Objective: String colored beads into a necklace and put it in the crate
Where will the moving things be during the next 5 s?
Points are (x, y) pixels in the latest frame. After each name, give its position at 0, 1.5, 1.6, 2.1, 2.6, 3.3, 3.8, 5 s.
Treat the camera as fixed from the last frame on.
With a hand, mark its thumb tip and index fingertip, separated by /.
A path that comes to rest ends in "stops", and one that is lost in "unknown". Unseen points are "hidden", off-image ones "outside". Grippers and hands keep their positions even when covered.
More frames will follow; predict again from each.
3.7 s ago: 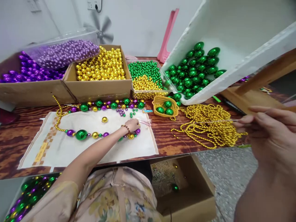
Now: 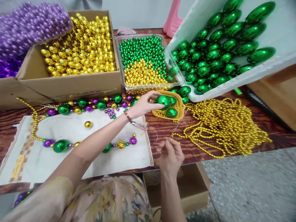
long needle with thread: (178, 125) (127, 134) (127, 134) (126, 134) (125, 134) (122, 134) (124, 133) (134, 127)
large green bead: (163, 101) (118, 112) (118, 111) (118, 113) (117, 118) (115, 118) (120, 125) (135, 132)
left hand: (165, 107)/(164, 98) (114, 103)/(120, 108) (114, 104)/(120, 108) (115, 106)/(119, 106) (114, 114)/(118, 110) (111, 113)/(115, 112) (118, 121)/(120, 120) (118, 113)/(119, 111)
right hand: (166, 141)/(166, 140) (133, 151)/(129, 147) (132, 150)/(129, 146) (131, 148)/(127, 145) (128, 144)/(125, 142) (126, 144)/(123, 142) (124, 137)/(121, 135) (138, 139)/(137, 142)

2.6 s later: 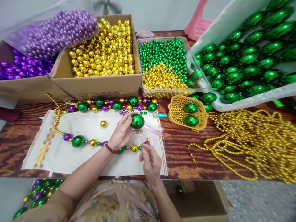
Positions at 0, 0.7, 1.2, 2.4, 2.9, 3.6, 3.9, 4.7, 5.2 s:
long needle with thread: (141, 138) (138, 137) (139, 137) (150, 132) (144, 135) (142, 135) (143, 134) (213, 120) (247, 123)
large green bead: (137, 121) (134, 122) (137, 129) (152, 137) (148, 141) (146, 142) (146, 138) (155, 139) (152, 140)
small light purple bead: hidden hidden hidden (134, 114) (133, 116) (134, 117) (139, 119) hidden hidden
left hand: (134, 117)/(137, 113) (130, 116)/(132, 114) (136, 124)/(136, 123) (134, 115)/(135, 114) (132, 113)/(135, 114) (134, 115)/(132, 115) (141, 122)/(140, 116) (166, 128)/(163, 136) (165, 133)/(165, 136)
right hand: (144, 149)/(140, 146) (141, 149)/(138, 146) (140, 141)/(136, 139) (153, 145)/(152, 147) (153, 151)/(151, 154) (151, 151)/(149, 154) (149, 148)/(149, 148) (197, 119)/(192, 122) (222, 129)/(220, 132)

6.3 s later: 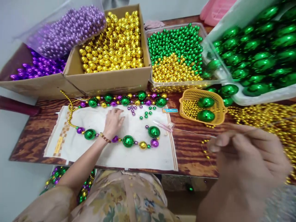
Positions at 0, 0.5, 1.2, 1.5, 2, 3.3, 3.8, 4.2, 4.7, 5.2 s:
long needle with thread: (197, 134) (163, 127) (152, 132) (152, 133) (152, 132) (149, 130) (151, 127) (161, 113) (178, 111) (173, 118)
medium gold bead: (115, 118) (124, 114) (138, 110) (137, 108) (138, 106) (141, 111) (149, 121) (163, 118) (177, 121) (175, 126)
left hand: (125, 118)/(125, 113) (123, 110)/(126, 110) (139, 111)/(138, 107) (137, 106)/(138, 101) (138, 104)/(140, 103) (143, 111)/(143, 105) (151, 122)/(151, 114) (149, 117)/(152, 110) (117, 100)/(120, 100) (141, 119)/(141, 118)
right hand: (230, 134)/(236, 128) (170, 136)/(166, 133) (158, 141)/(152, 138) (158, 141)/(153, 139) (157, 141)/(152, 139) (153, 138)/(147, 137) (153, 132)/(147, 130) (165, 127)/(163, 127) (175, 129)/(175, 129) (173, 134)/(173, 134)

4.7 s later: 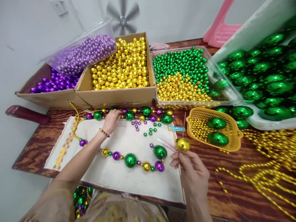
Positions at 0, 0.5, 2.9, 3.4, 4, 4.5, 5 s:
long needle with thread: (184, 133) (179, 139) hidden (167, 129) (154, 137) (154, 142) (153, 142)
medium gold bead: (182, 145) (181, 149) hidden (170, 142) (160, 148) (159, 151) (159, 151)
small green bead: hidden hidden hidden (168, 133) (155, 138) (153, 141) (153, 141)
medium purple bead: hidden hidden hidden (126, 128) (133, 122) (139, 119) (140, 120)
left hand: (121, 114)/(124, 114) (144, 135)/(144, 135) (75, 82)/(74, 84) (126, 130)/(127, 126) (132, 119)/(136, 117) (136, 113)/(143, 114) (137, 112)/(144, 114)

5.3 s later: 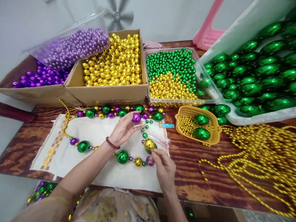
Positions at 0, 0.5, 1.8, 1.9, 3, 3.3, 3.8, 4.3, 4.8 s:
long needle with thread: (146, 137) (146, 137) (169, 137) (168, 137) (160, 136) (156, 131) (167, 124) (173, 123) (173, 123)
medium gold bead: (149, 144) (148, 143) (171, 145) (170, 144) (165, 145) (158, 136) (156, 133) (154, 136) (152, 138)
small green bead: (145, 136) (145, 134) (169, 137) (168, 136) (160, 135) (155, 129) hidden hidden hidden
medium purple bead: (136, 118) (143, 126) (167, 128) (166, 127) (157, 128) (153, 121) (162, 123) (162, 126) (163, 130)
small gold bead: hidden hidden (166, 104) (163, 107) (151, 113) (151, 114) hidden hidden hidden
left hand: (134, 112)/(140, 112) (143, 121)/(147, 120) (167, 101)/(171, 100) (163, 105)/(167, 103) (152, 110)/(155, 109) (153, 111)/(155, 112) (169, 114)/(171, 113) (171, 124)/(172, 124) (173, 124)/(172, 129)
right hand: (153, 152)/(150, 152) (153, 152)/(149, 149) (173, 151)/(170, 154) (173, 151)/(170, 153) (168, 151)/(166, 156) (160, 143)/(159, 144) (172, 131)/(169, 130) (177, 119)/(176, 121) (171, 122)/(171, 123)

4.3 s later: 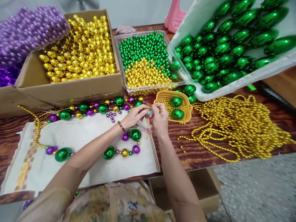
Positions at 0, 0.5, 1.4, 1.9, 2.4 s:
long needle with thread: (151, 110) (151, 110) (169, 98) (184, 71) hidden
medium purple bead: (141, 115) (142, 118) (140, 118) (138, 120) (136, 123)
left hand: (149, 111)/(151, 111) (151, 110)/(151, 115) (153, 112)/(149, 117) (148, 110)/(148, 114) (139, 118)/(143, 118)
right hand: (154, 105)/(153, 107) (149, 109)/(149, 110) (158, 102)/(158, 102) (163, 94)/(160, 98) unknown

